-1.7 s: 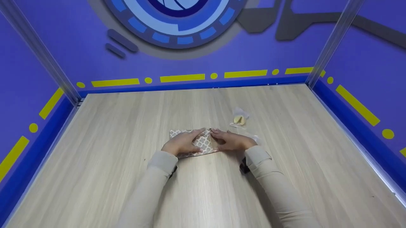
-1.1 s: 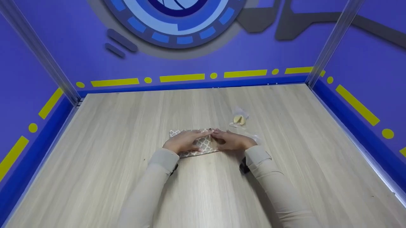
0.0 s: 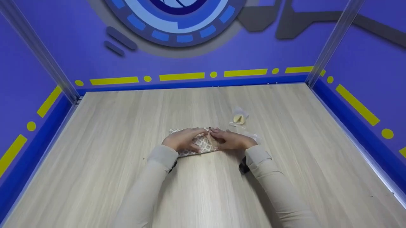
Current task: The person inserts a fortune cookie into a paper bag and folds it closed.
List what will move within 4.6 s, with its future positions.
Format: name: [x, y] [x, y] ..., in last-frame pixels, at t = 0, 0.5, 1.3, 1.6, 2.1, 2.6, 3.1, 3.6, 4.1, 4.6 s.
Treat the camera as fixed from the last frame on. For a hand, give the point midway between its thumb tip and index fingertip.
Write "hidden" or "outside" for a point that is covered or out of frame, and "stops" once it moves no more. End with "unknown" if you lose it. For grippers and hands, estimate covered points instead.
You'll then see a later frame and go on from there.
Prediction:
right hand: [215, 142] [215, 142] [214, 142] [215, 142] [216, 141] [226, 136] [240, 132] [251, 133] [252, 136] [254, 135]

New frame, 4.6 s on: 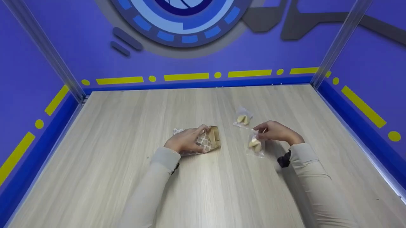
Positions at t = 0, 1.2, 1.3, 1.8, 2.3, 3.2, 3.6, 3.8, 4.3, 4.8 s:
wrapped fortune cookie: [255, 144] [255, 136] [254, 135] [251, 131] [245, 128] [232, 130] [229, 131] [228, 131] [225, 134] [223, 135]
right hand: [257, 135] [264, 130] [264, 129] [262, 126] [257, 125] [245, 126] [242, 128] [240, 128] [237, 130] [235, 131]

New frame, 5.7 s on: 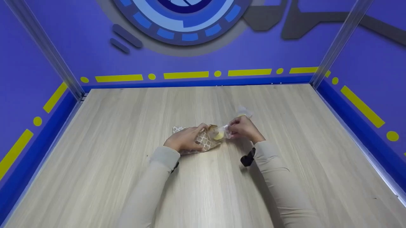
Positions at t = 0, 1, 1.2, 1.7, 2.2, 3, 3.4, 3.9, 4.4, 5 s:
right hand: [230, 130] [223, 132] [223, 133] [220, 133] [216, 134] [211, 135] [214, 131] [214, 128] [214, 125] [210, 125]

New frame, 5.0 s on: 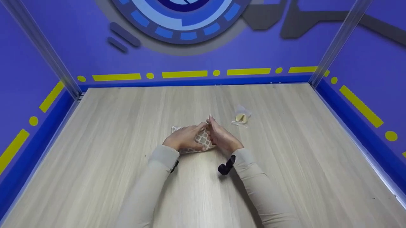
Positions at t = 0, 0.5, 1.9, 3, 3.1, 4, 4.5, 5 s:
right hand: [209, 124] [210, 125] [241, 117] [248, 118] [247, 119] [246, 125] stops

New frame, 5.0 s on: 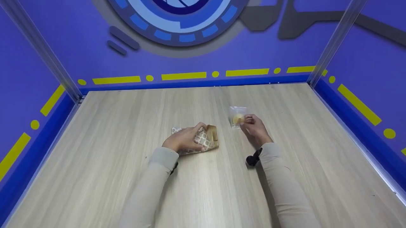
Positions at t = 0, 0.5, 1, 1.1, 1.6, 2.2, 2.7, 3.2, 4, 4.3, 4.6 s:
wrapped fortune cookie: [238, 118] [236, 119] [235, 120] [235, 121] [232, 121] [225, 127] [219, 130] [215, 131] [212, 133] stops
right hand: [245, 124] [244, 122] [246, 117] [246, 117] [242, 116] [233, 121] [228, 124] [224, 125] [219, 127] stops

